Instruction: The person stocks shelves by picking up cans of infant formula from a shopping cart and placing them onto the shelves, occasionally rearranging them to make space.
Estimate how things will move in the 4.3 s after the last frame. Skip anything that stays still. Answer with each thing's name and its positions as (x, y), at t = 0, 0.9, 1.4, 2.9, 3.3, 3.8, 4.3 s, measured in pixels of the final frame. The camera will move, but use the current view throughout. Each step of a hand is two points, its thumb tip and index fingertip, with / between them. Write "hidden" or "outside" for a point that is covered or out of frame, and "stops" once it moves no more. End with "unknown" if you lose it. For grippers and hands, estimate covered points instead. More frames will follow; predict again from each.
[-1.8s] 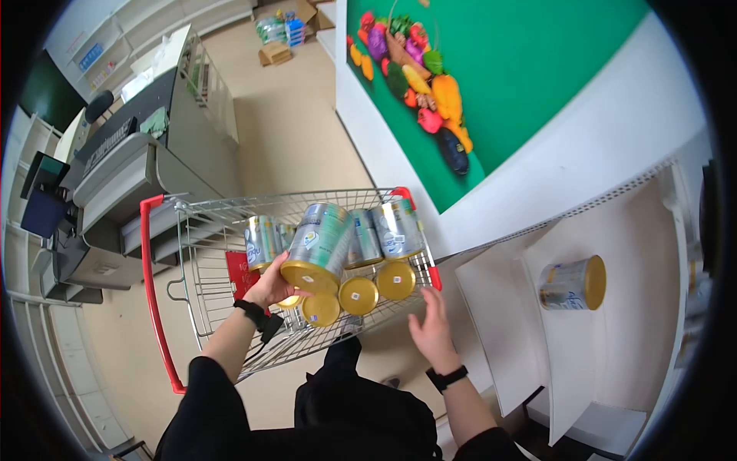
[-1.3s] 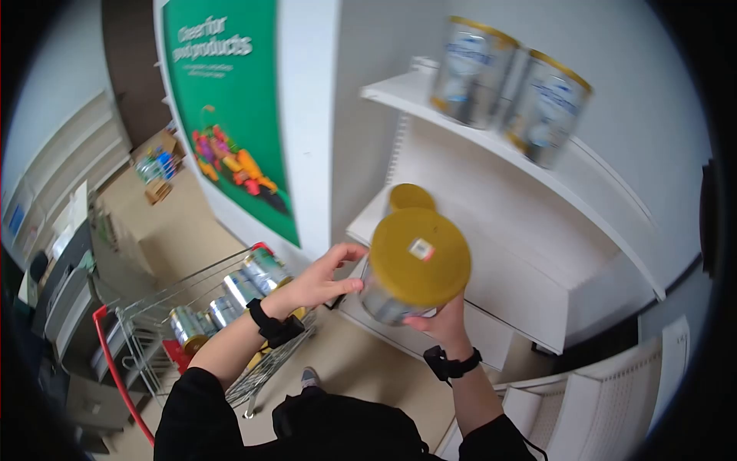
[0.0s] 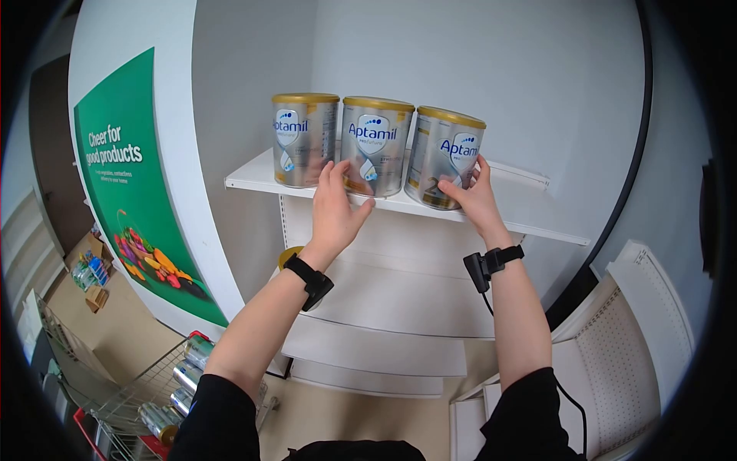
silver Aptamil formula can with gold lid: (157, 422) (157, 422) (157, 422) (163, 412) (155, 411) (290, 381) (508, 279)
left hand: (369, 201)/(346, 162) (314, 338)/(306, 316) (168, 429)/(167, 447) (176, 418)/(169, 434) (159, 417)/(149, 432) (272, 402)/(283, 347) (455, 300)/(486, 241)
right hand: (439, 184)/(477, 157) (388, 278)/(409, 255) (233, 386)/(228, 369) (259, 414)/(258, 399) (242, 412)/(240, 394) (312, 417)/(313, 366) (490, 319)/(529, 272)

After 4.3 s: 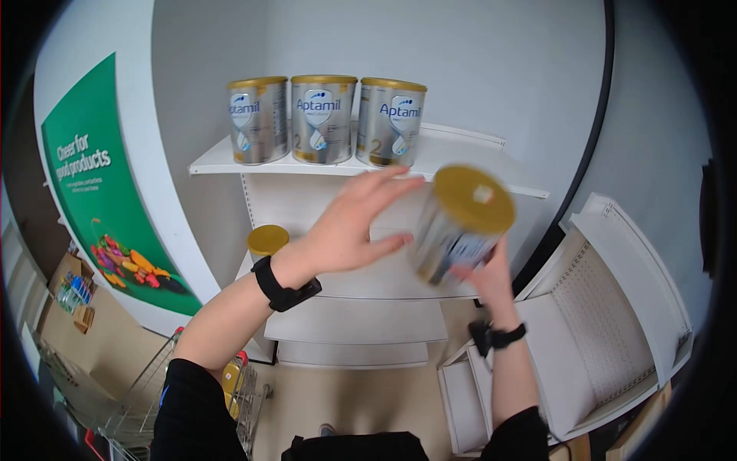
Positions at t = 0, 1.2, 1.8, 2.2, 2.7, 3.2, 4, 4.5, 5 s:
silver Aptamil formula can with gold lid: (461, 227) (452, 131) hidden hidden hidden hidden (452, 130) stops
silver Aptamil formula can with gold lid: (188, 377) (188, 377) (188, 377) (188, 377) (182, 375) (191, 371) (290, 316) (300, 298) (331, 257)
left hand: (403, 244)/(423, 185) (400, 105)/(389, 82) (309, 248)/(316, 227) (201, 418)/(191, 415) (189, 379)/(182, 391) (172, 362)/(188, 372) (265, 331)/(272, 307) (290, 330)/(275, 291) (269, 266)/(254, 241)
right hand: (449, 267)/(482, 220) (458, 144)/(474, 127) (451, 221)/(472, 202) (281, 356)/(276, 339) (244, 379)/(242, 361) (209, 388)/(182, 357) (312, 318)/(312, 313) (297, 325)/(325, 298) (325, 281)/(353, 254)

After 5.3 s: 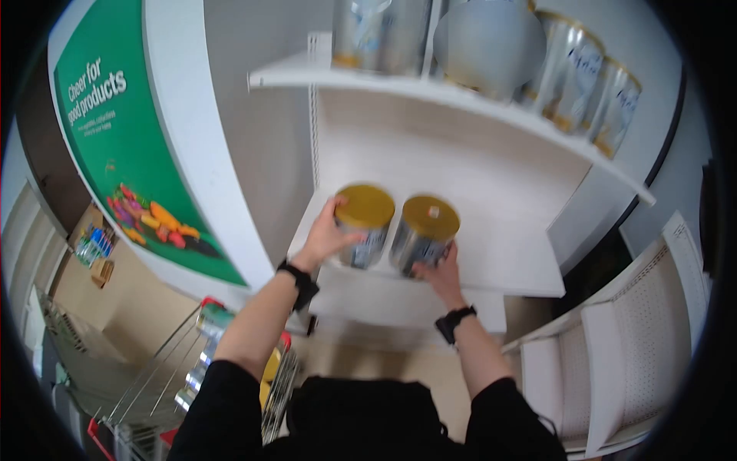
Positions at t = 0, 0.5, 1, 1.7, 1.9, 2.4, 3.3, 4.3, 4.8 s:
silver Aptamil formula can with gold lid: (215, 320) (215, 320) (215, 320) (215, 320) (215, 320) (220, 325) (467, 322) (473, 242) (473, 241)
left hand: (363, 239)/(345, 200) (368, 271)/(343, 220) (356, 260)/(334, 219) (345, 281)/(324, 238) (295, 359)/(285, 332) (228, 351)/(229, 325) (461, 364)/(436, 327) (432, 244)/(439, 225) (432, 249)/(440, 228)
right hand: (414, 266)/(445, 236) (410, 272)/(441, 241) (411, 269)/(440, 239) (412, 294)/(450, 265) (389, 349)/(409, 328) (301, 396)/(305, 378) (485, 336)/(472, 320) (471, 269)/(488, 240) (472, 273)/(496, 238)

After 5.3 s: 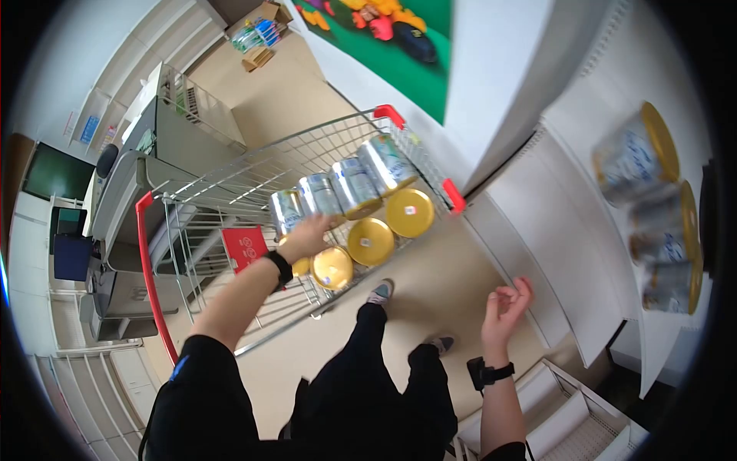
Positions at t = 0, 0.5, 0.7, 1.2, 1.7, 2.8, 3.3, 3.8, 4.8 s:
silver Aptamil formula can with gold lid: (299, 260) (299, 260) (298, 254) (285, 222) (592, 319) (679, 323) (679, 326) (672, 328) (672, 328)
silver Aptamil formula can with gold lid: (332, 267) (332, 267) (332, 267) (332, 267) (332, 267) (332, 267) (332, 267) (332, 267) (323, 247)
left hand: (332, 249)/(334, 217) (286, 250)/(293, 224) (289, 283)/(299, 241) (281, 247)/(297, 202) (592, 379)/(643, 272) unknown
right hand: (495, 295)/(516, 278) (408, 254)/(423, 232) (414, 256)/(432, 234) (414, 285)/(429, 260) (587, 366)/(611, 332) (665, 339)/(683, 331) (664, 346)/(684, 330) (563, 343)/(581, 329) (353, 254)/(347, 240)

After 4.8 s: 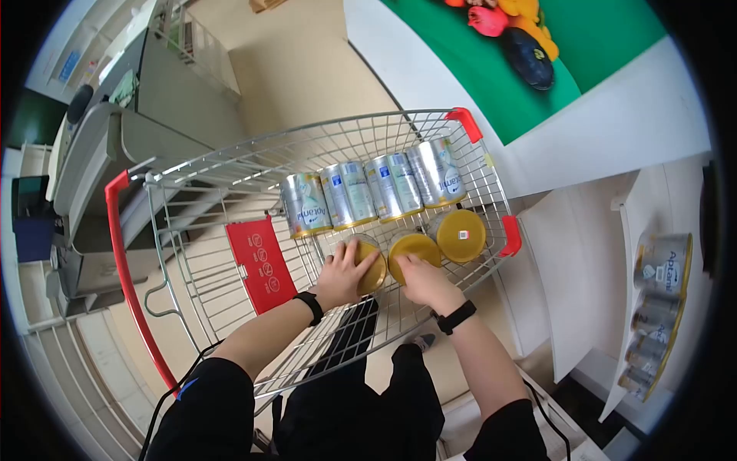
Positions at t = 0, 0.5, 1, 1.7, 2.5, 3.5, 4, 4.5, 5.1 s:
silver Aptamil formula can with gold lid: (363, 265) (483, 301) (564, 347) (568, 262) (563, 247) stops
left hand: (359, 296)/(378, 253) (445, 334)/(515, 283) (555, 344)/(564, 314) (555, 257)/(557, 241) (553, 242)/(552, 218) (532, 254)/(543, 228) (533, 248)/(544, 229) (530, 250)/(540, 227) (572, 292)/(581, 287)
right hand: (406, 284)/(398, 264) (450, 321)/(516, 256) (539, 357)/(569, 337) (552, 270)/(573, 267) (568, 266)/(569, 256) (542, 263)/(561, 259) (541, 259)/(561, 258) (541, 260)/(563, 261) (571, 292)/(587, 285)

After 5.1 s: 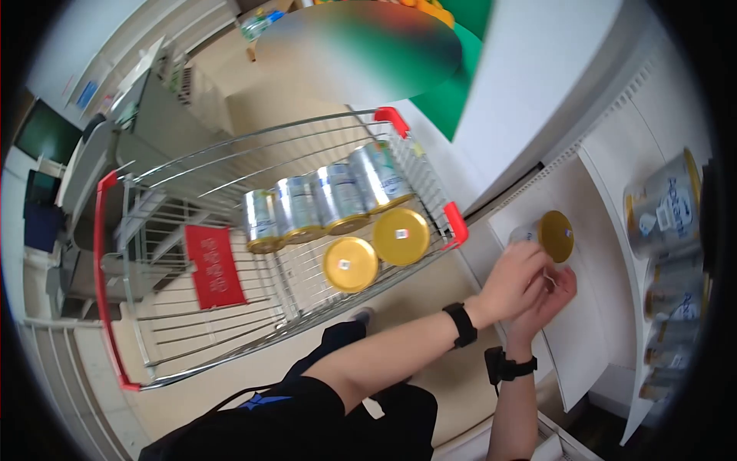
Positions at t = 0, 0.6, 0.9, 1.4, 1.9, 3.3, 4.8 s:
silver Aptamil formula can with gold lid: (350, 264) (361, 264) (332, 197) (537, 379) (540, 368) (534, 359) (571, 323)
left hand: (537, 276)/(548, 265) (347, 289)/(376, 250) (304, 225)/(332, 139) (559, 341)/(558, 313) (560, 368)/(541, 327) (547, 345)/(539, 296) (552, 320)/(558, 298)
right hand: (541, 279)/(564, 268) (431, 256)/(447, 228) (483, 311)/(509, 286) (564, 413)/(550, 363) (560, 391)/(562, 374) (538, 390)/(536, 370) (550, 341)/(576, 330)

